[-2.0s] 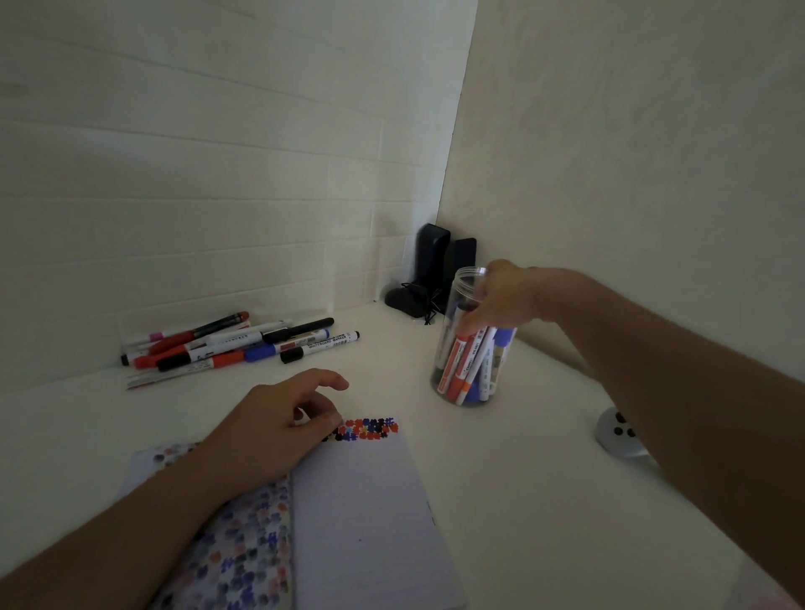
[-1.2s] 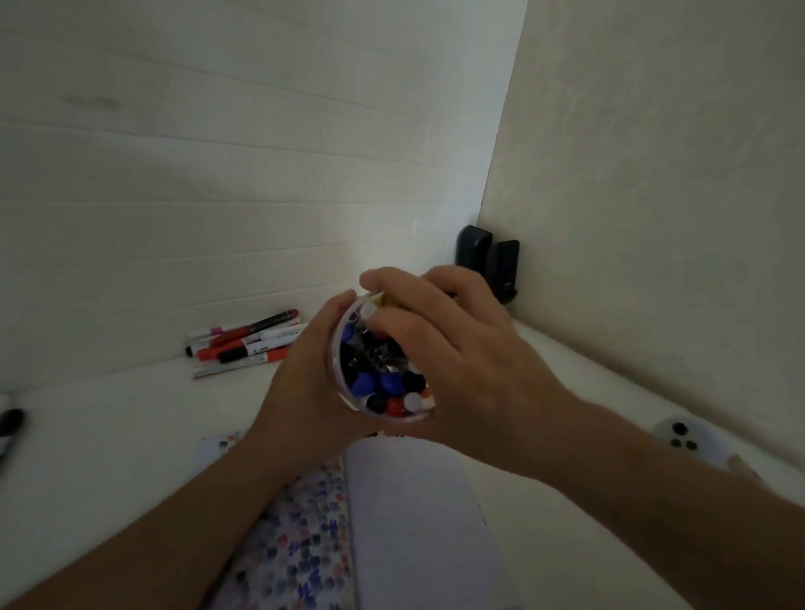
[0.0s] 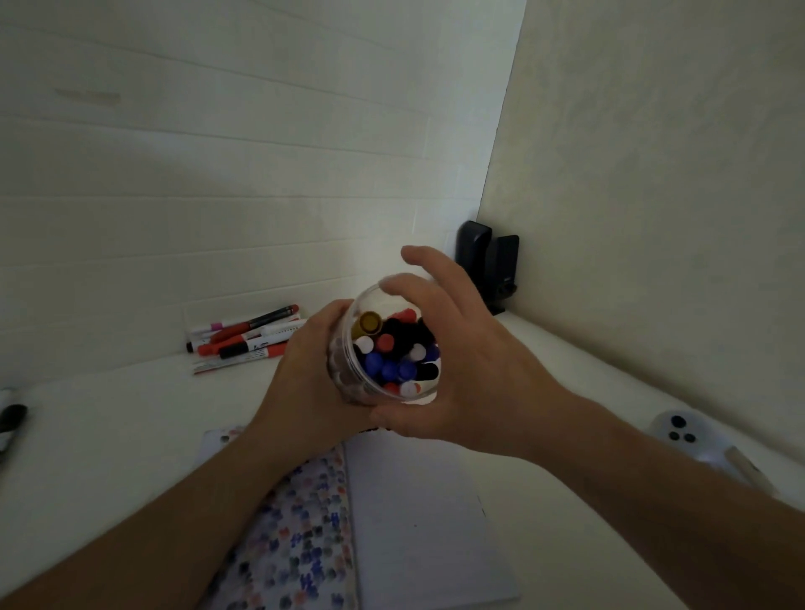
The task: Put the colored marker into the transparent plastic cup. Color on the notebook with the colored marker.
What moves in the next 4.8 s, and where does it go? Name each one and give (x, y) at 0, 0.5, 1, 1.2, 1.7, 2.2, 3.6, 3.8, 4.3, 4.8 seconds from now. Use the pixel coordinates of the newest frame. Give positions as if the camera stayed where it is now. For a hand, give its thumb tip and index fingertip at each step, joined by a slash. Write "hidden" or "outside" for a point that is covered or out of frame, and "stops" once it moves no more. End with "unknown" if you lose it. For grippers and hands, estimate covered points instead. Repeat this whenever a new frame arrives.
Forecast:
transparent plastic cup of markers: (387, 348) (498, 339) (528, 336) stops
white whiteboard marker with black cap: (370, 338) (370, 338) (370, 338) (370, 338) (357, 353) (424, 412) (498, 378) (496, 380) stops
left hand: (404, 383)/(371, 308) (327, 373)/(324, 331) (330, 370)/(337, 359) (372, 395)/(357, 395) (370, 424)/(363, 416) (403, 440)/(405, 403) (398, 444)/(412, 429) stops
right hand: (368, 421)/(380, 285) (492, 310)/(501, 248) (474, 290)/(479, 262) (368, 365)/(367, 324) (350, 359)/(357, 352) (401, 418)/(394, 421) (444, 401)/(470, 405) (449, 401)/(472, 405) stops

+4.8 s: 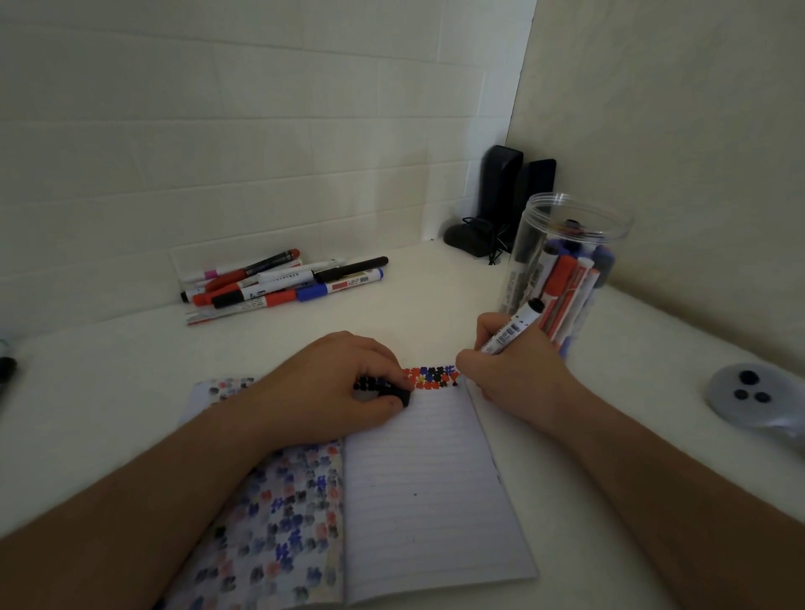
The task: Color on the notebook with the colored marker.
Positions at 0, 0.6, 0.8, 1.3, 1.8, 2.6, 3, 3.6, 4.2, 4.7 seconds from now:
white whiteboard marker with black cap: (509, 331) (515, 330) (509, 331) (469, 332) (448, 338) (328, 268) (100, 383) (16, 404) stops
red marker with red cap: (241, 308) (241, 308) (241, 308) (241, 308) (241, 308) (241, 308) (241, 308) (241, 308) (283, 259) (405, 314)
left hand: (403, 401)/(420, 387) (402, 399)/(419, 385) (404, 400)/(420, 384) (392, 343)/(409, 334) (399, 343)/(410, 328) (324, 324)/(327, 307) (97, 391)/(111, 374) (243, 321)/(243, 299) (271, 270)/(274, 229) (430, 358)/(432, 331)
right hand: (464, 359)/(492, 359) (465, 355)/(490, 358) (463, 362)/(491, 361) (492, 318)/(459, 326) (450, 325)/(457, 341) (346, 420)/(329, 334) (317, 535)/(287, 446) (324, 497)/(303, 424) (337, 475)/(308, 410) (410, 320)/(406, 292)

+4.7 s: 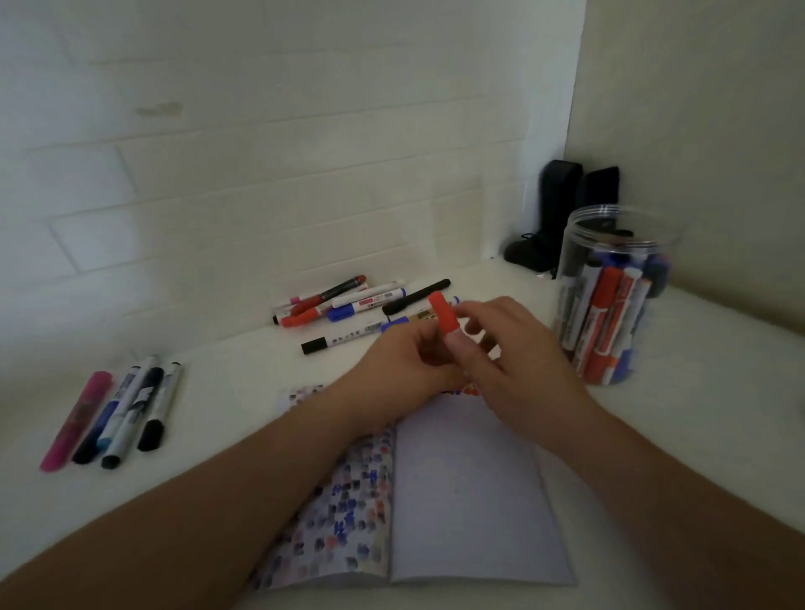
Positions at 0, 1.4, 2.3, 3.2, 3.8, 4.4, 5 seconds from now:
red marker with red cap: (450, 330) (569, 345) (562, 352) (562, 354) (564, 353) (560, 343) (505, 349)
left hand: (474, 370)/(476, 345) (463, 398)/(459, 381) (465, 402)/(462, 385) (465, 402)/(461, 385) (465, 402)/(461, 384) (450, 358)/(463, 355) (449, 350)/(458, 355)
right hand: (451, 335)/(450, 310) (530, 357)/(530, 353) (514, 371)/(532, 376) (522, 373)/(539, 376) (520, 371)/(539, 376) (501, 343)/(519, 353) (523, 327)/(479, 342)

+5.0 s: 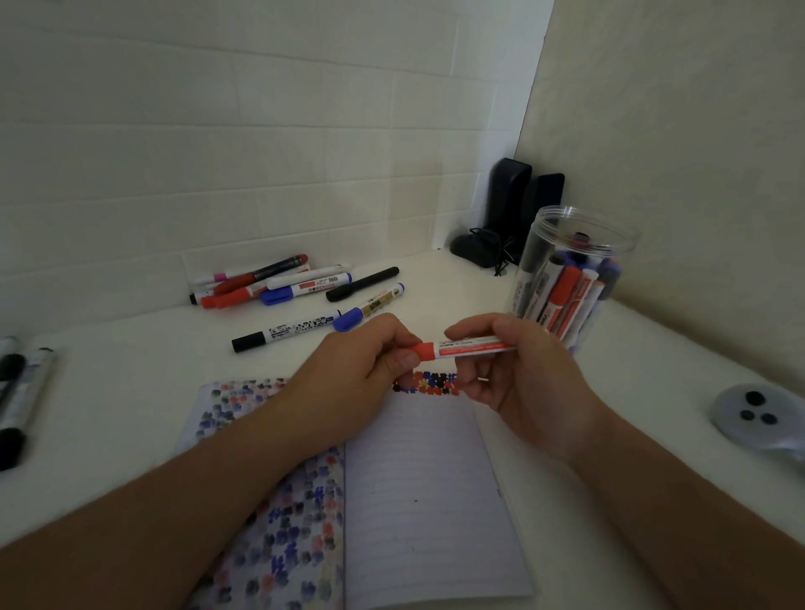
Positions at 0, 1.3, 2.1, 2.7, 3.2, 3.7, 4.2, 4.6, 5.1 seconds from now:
red marker with red cap: (468, 347) (551, 227) (531, 290) stops
blue-capped marker with gold label: (370, 307) (370, 307) (358, 311) (453, 335) (451, 338) (442, 337) (487, 316) (479, 337) (470, 343)
open notebook with colored dots: (345, 483) (345, 483) (345, 483) (345, 483) (345, 483) (345, 483) (353, 490) (380, 504) (377, 481)
left hand: (411, 347)/(421, 352) (400, 356)/(408, 347) (361, 343)/(359, 322) (425, 358)/(427, 344) (432, 354)/(444, 342) (424, 366)/(415, 337) (376, 445)/(360, 379) (415, 439)/(390, 365) (397, 427)/(379, 374)
right hand: (488, 325)/(446, 340) (547, 189)/(576, 177) (373, 354)/(370, 363) (419, 318)/(423, 326) (422, 320)/(409, 320) (430, 309)/(410, 298) (461, 287)/(448, 308) (424, 354)/(442, 352) (418, 352)/(439, 356)

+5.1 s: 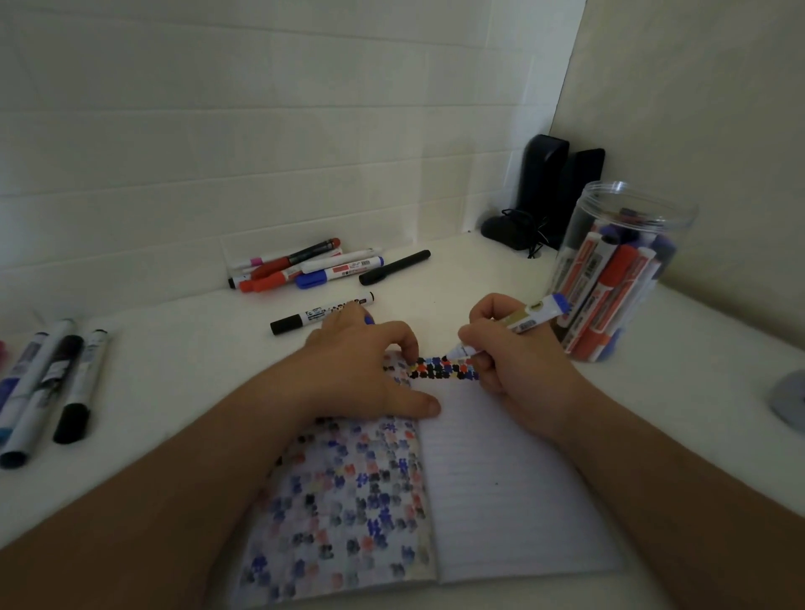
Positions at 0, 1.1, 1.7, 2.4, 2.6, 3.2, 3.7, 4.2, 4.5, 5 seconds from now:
blue-capped marker with gold label: (513, 325) (466, 342) (467, 342) (473, 338) (470, 340) (476, 313) (447, 317) (440, 320) (365, 321) (119, 362)
left hand: (438, 408)/(417, 356) (424, 407)/(422, 365) (423, 407)/(422, 366) (425, 409)/(425, 364) (427, 409)/(428, 364) (404, 332)/(406, 305) (406, 325)/(421, 303) (403, 324)/(419, 308) (341, 337)/(344, 341) (139, 380)/(141, 370)
right hand: (458, 334)/(481, 338) (427, 357)/(447, 361) (427, 361)/(444, 362) (432, 356)/(452, 358) (430, 359)/(450, 360) (483, 292)/(461, 304) (482, 301)/(447, 306) (471, 300)/(435, 303) (370, 376)/(380, 338) (349, 448)/(340, 414)

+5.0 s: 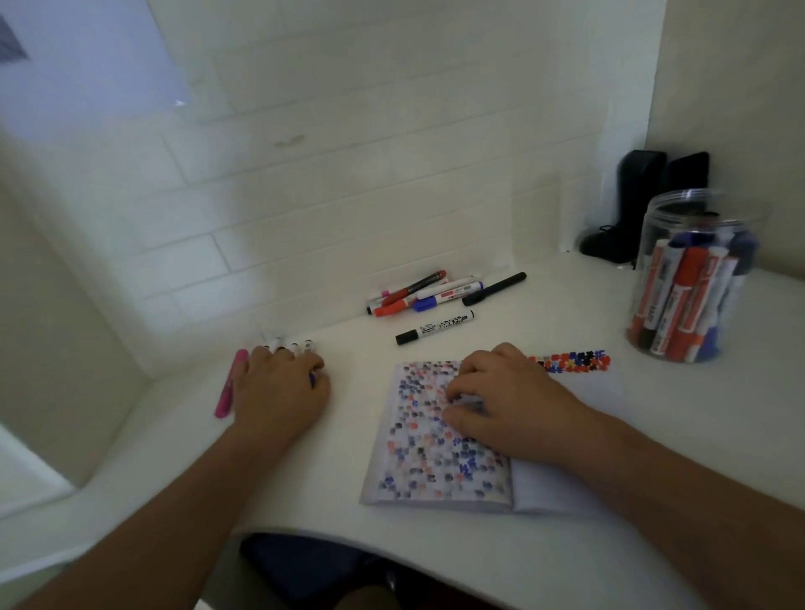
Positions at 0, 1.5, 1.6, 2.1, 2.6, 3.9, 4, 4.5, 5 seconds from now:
black-capped marker with bold black lettering: (435, 327) (561, 306) (551, 310) (532, 330) (530, 333) (531, 334) (532, 333) (536, 329) (515, 312)
left hand: (320, 371)/(319, 367) (510, 376)/(506, 350) (508, 381)/(507, 357) (508, 390)/(508, 358) (508, 391)/(507, 365) (509, 391)/(511, 360) (509, 390)/(511, 360) (509, 386)/(510, 350) (481, 336)/(483, 323)
right hand: (446, 407)/(444, 396) (539, 309)/(534, 316) (528, 324)/(530, 327) (518, 352)/(535, 355) (515, 357)/(532, 358) (517, 361)/(533, 361) (516, 359)/(534, 360) (516, 354)/(536, 356) (548, 306)/(524, 314)

